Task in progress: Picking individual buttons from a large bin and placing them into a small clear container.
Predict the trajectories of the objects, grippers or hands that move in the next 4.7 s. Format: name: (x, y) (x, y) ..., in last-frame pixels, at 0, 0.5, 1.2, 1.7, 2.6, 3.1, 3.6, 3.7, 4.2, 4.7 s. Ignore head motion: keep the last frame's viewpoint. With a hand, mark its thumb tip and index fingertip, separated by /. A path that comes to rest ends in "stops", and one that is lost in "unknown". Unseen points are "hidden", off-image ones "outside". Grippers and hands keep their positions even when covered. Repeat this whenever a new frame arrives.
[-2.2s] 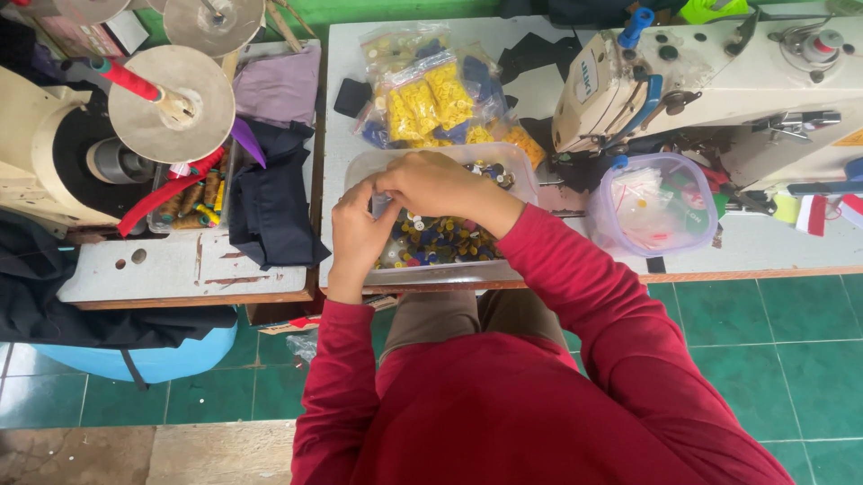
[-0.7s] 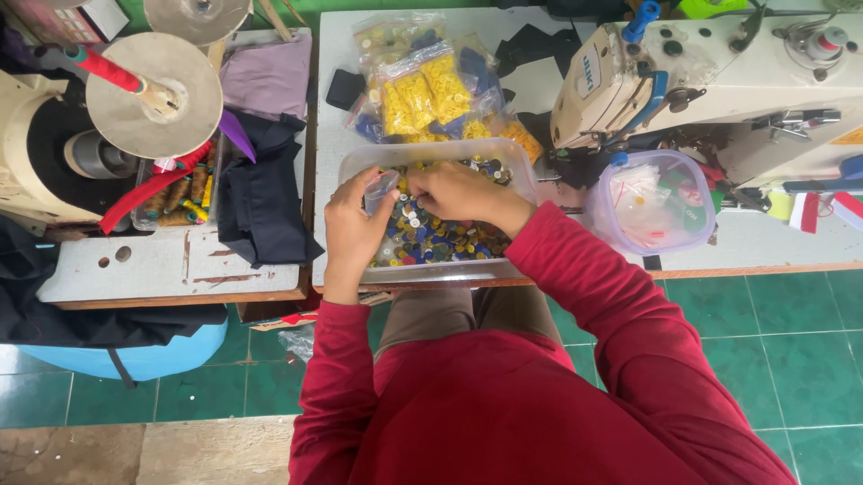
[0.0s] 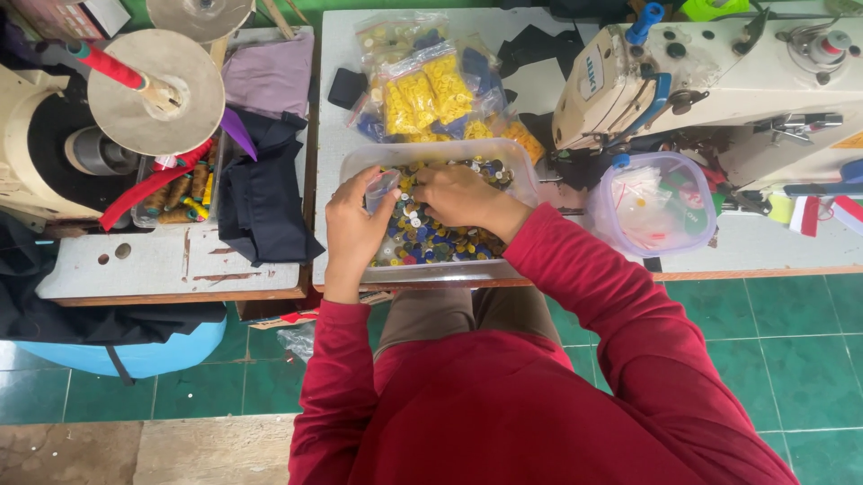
right hand: (428, 210)/(425, 202) (403, 161)/(402, 165) (429, 192)/(418, 204) (421, 220)/(421, 218) (399, 221)/(404, 224) (393, 172)/(390, 180) (404, 176)/(402, 182) (425, 212)/(425, 216) (426, 234)/(422, 229) (429, 220)/(429, 219)

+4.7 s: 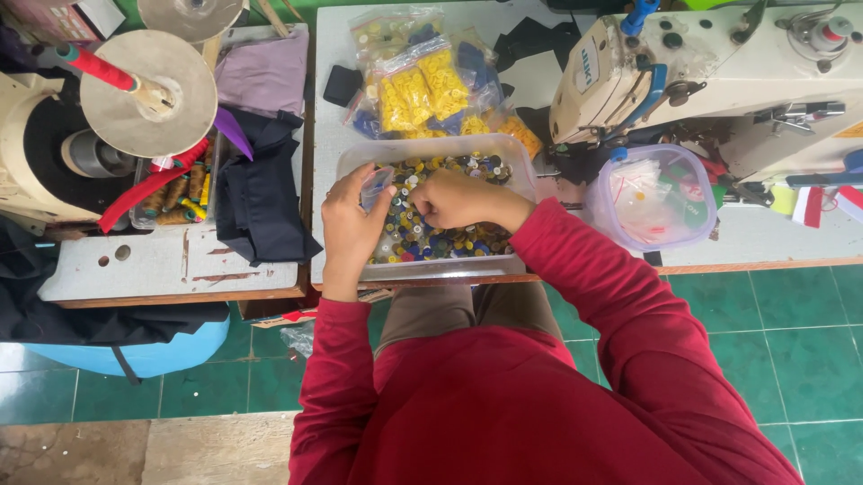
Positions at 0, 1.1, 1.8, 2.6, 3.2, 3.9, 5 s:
right hand: (427, 218)/(428, 217) (431, 215)/(429, 215) (429, 202)/(429, 204) (409, 162)/(402, 167) (384, 172)/(384, 173) (423, 209)/(424, 215) (388, 179)/(385, 184)

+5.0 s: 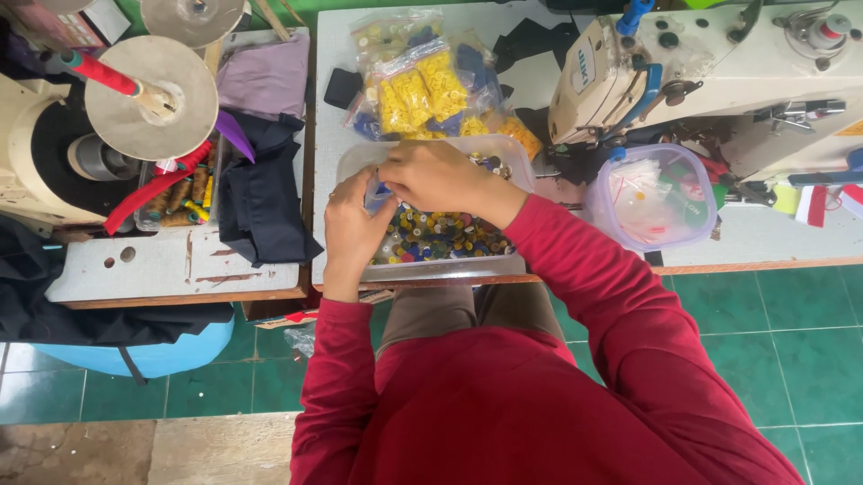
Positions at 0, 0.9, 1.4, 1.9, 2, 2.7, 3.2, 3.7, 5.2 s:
right hand: (391, 180)/(388, 185) (476, 252)/(433, 234) (428, 183)/(414, 181) (419, 186)/(413, 187) (418, 188)/(412, 188) (405, 181)/(397, 185) (403, 168)/(400, 171) (380, 177)/(372, 180) (403, 186)/(406, 188)

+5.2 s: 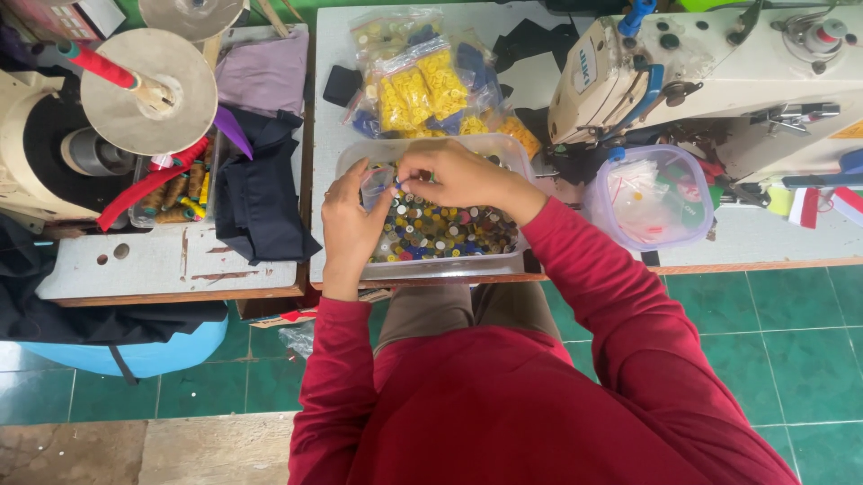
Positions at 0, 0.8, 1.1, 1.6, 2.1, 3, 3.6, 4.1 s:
right hand: (403, 185)/(406, 187) (448, 198)/(443, 199) (443, 175)/(436, 178) (436, 199)/(433, 202) (404, 156)/(397, 160) (440, 201)/(429, 205) (405, 221)/(397, 223) (414, 204)/(412, 201)

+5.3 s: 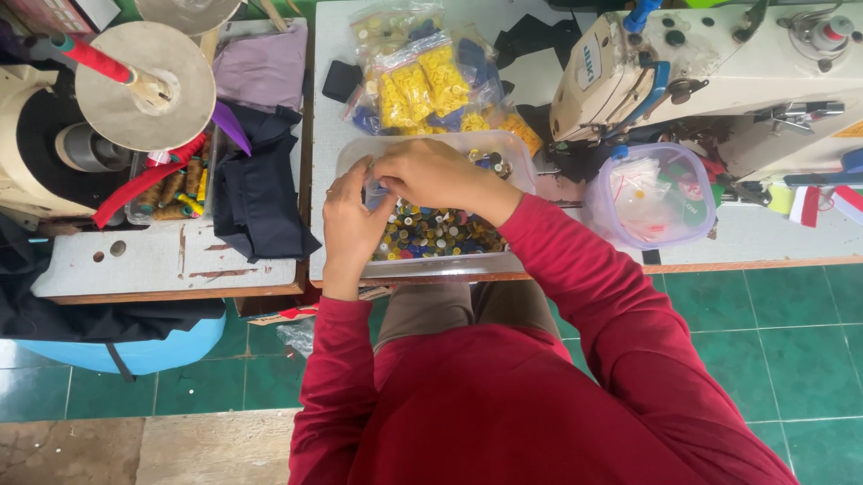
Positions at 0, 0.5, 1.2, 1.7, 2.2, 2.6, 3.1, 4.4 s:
right hand: (386, 177)/(379, 184) (440, 194)/(432, 189) (439, 182)/(436, 184) (442, 184)/(439, 184) (439, 186)/(434, 187) (427, 200)/(427, 195) (426, 214)/(428, 208) (413, 168)/(410, 170)

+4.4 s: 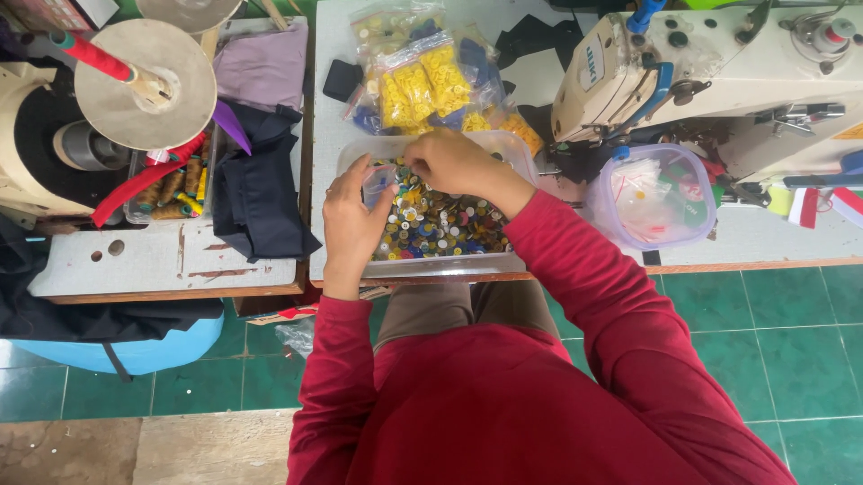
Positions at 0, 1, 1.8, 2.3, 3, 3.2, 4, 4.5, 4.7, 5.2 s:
right hand: (414, 167)/(410, 170) (427, 171)/(412, 171) (427, 183)/(407, 192) (402, 195)/(400, 197) (419, 186)/(415, 191) (418, 201)/(415, 196) (386, 173)/(369, 166) (391, 149)/(377, 153) (445, 171)/(446, 172) (440, 164)/(445, 165)

